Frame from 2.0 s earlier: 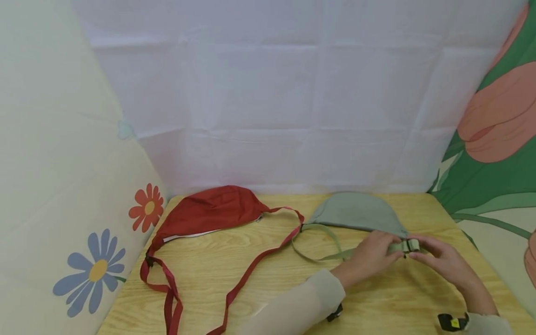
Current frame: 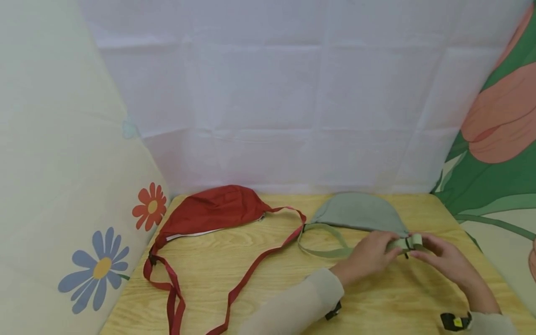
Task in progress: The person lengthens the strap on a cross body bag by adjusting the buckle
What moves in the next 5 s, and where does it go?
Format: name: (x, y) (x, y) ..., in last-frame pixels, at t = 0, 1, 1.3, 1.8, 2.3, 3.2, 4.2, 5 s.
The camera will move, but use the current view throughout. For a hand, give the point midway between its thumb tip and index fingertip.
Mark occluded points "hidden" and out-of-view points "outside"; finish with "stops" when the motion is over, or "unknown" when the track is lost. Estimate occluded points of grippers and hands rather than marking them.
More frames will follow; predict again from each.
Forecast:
right hand: (391, 241) (393, 236) (392, 237) (392, 238) (388, 236) (400, 235) (398, 236) (383, 245)

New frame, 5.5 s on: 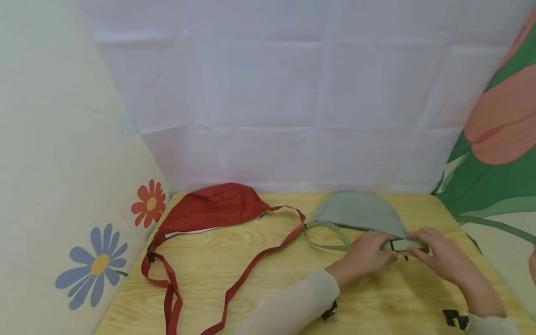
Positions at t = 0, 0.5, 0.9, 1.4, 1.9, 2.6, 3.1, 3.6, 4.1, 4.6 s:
left hand: (376, 244) (370, 244) (367, 244) (359, 244) (362, 247) (356, 245) (354, 244) (348, 241) stops
right hand: (386, 244) (382, 242) (380, 245) (395, 245) (373, 250) (390, 247) (405, 243) (411, 241) (401, 244) (408, 241)

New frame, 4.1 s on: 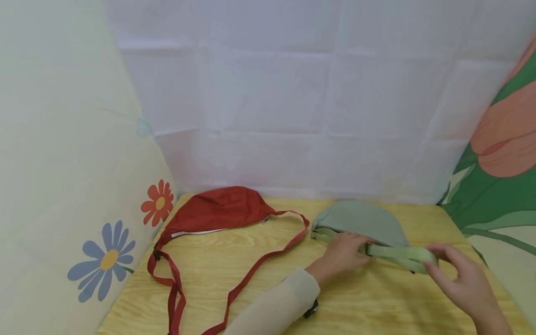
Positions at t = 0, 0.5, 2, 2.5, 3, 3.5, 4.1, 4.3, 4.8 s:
left hand: (354, 248) (353, 247) (347, 250) (344, 250) stops
right hand: (404, 251) (412, 249) (392, 275) (381, 279) (378, 251) (377, 255) (374, 261) (372, 262) (376, 259)

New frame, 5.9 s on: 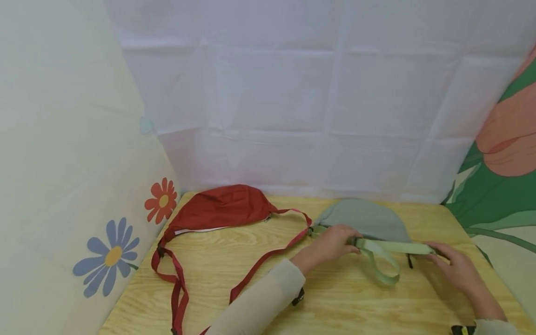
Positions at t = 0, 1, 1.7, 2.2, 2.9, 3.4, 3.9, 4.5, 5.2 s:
left hand: (343, 244) (337, 241) (340, 239) (338, 237) (336, 237) (333, 238) (333, 236) stops
right hand: (403, 249) (417, 254) (383, 251) (375, 253) (386, 250) (399, 249) (414, 250) (426, 248) (430, 253)

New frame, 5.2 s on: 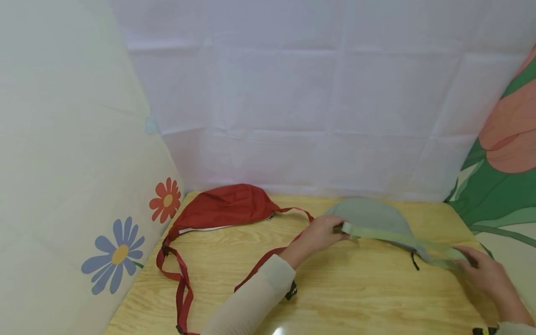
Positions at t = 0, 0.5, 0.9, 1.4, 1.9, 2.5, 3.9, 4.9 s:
left hand: (332, 232) (334, 232) (332, 233) (331, 229) (330, 230) (329, 230) (332, 234) (329, 246)
right hand: (433, 250) (390, 251) (366, 242) (358, 244) (361, 250) (365, 250) (410, 252) (416, 252)

